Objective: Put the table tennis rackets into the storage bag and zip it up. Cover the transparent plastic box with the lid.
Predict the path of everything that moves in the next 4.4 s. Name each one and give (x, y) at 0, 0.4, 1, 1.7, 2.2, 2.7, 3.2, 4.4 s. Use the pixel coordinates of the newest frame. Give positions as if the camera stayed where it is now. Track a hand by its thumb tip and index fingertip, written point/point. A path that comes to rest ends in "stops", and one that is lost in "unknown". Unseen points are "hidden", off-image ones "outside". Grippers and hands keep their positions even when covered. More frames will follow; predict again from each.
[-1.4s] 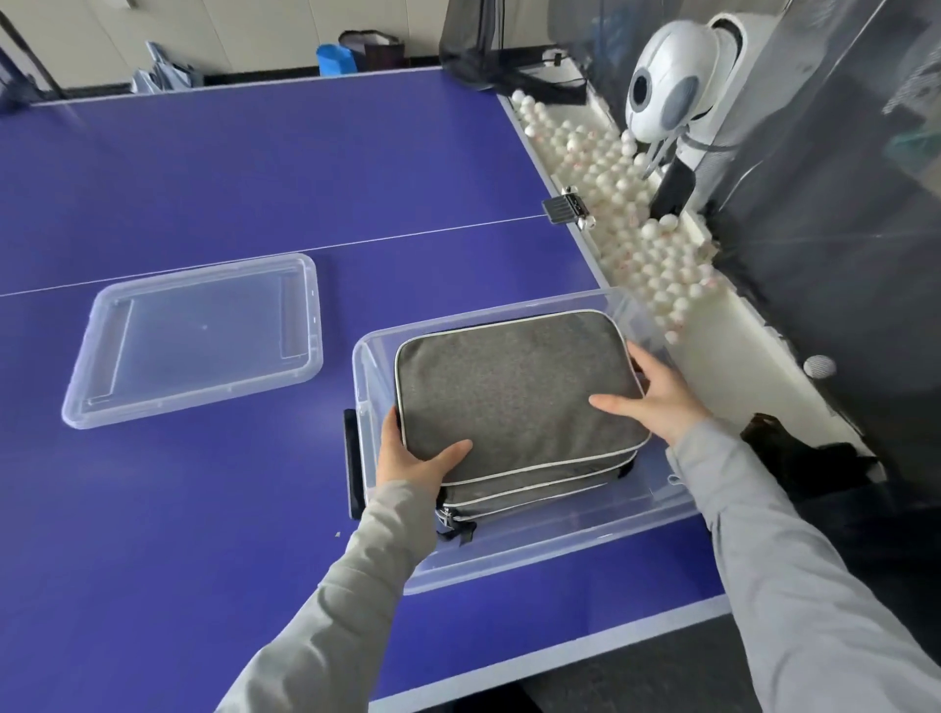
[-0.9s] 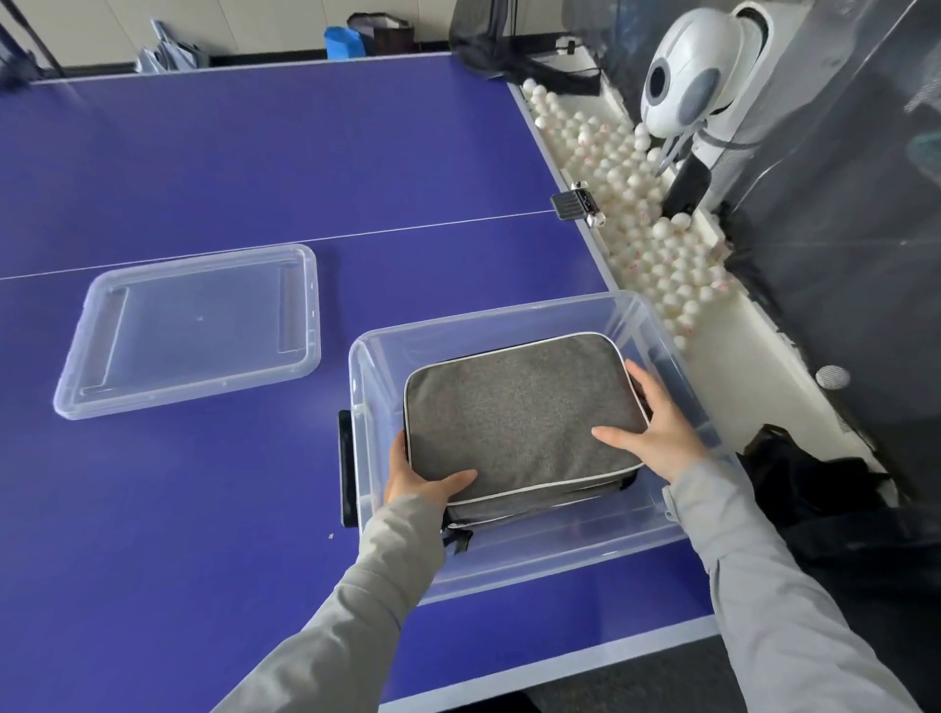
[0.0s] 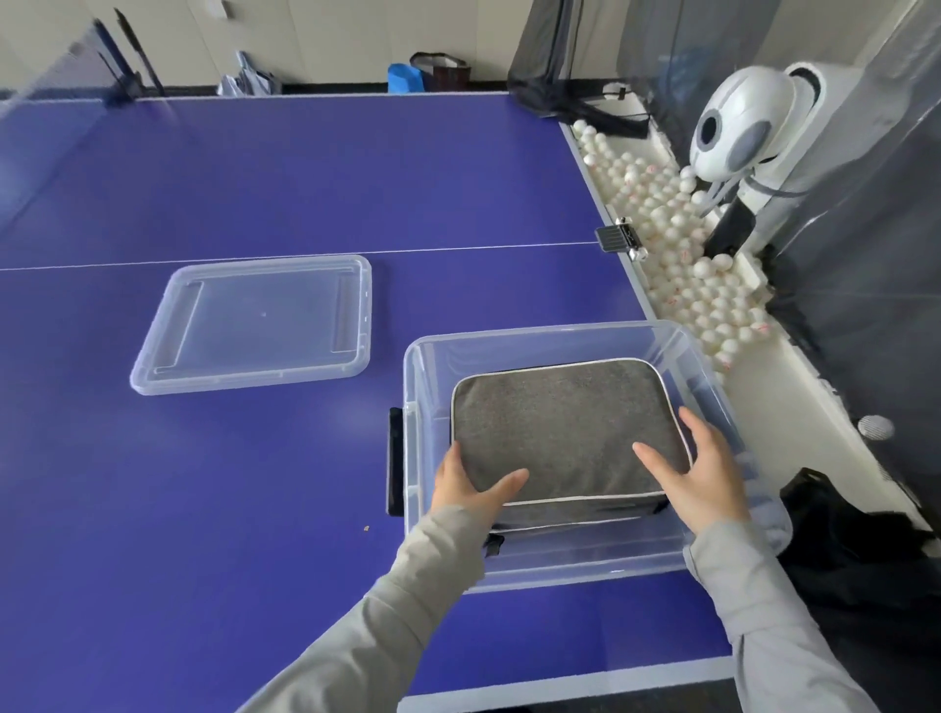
transparent plastic lid: (257, 322) (257, 322) (257, 322) (253, 320) (247, 299) (359, 276) (570, 409) (570, 444)
left hand: (526, 470)/(468, 433) (357, 450)/(308, 406) (145, 397)/(100, 377) (179, 355)/(142, 363) (167, 340)/(127, 346) (248, 329)/(193, 329) (462, 470)/(384, 458) (430, 468)/(413, 499)
right hand: (636, 444)/(675, 405) (463, 404)/(488, 361) (338, 354)/(369, 333) (336, 342)/(371, 336) (334, 306)/(368, 297) (486, 299)/(528, 281) (715, 455)/(756, 426) (703, 431)/(721, 440)

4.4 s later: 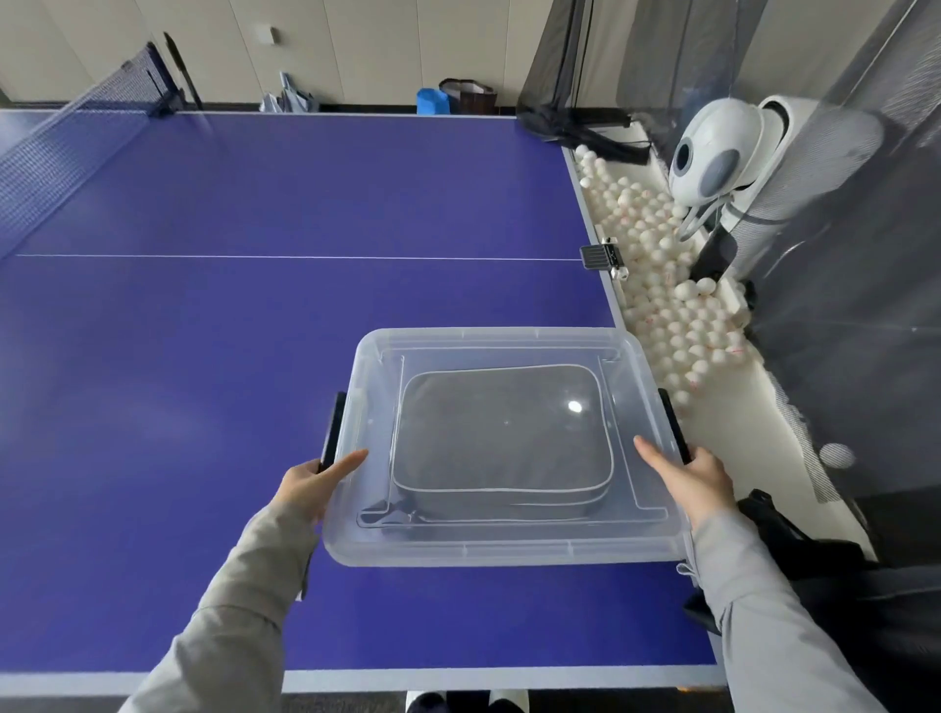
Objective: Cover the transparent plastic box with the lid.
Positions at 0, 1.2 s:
left hand: (367, 452)/(351, 480) (389, 464)/(342, 441)
right hand: (635, 440)/(659, 453) (629, 448)/(676, 429)

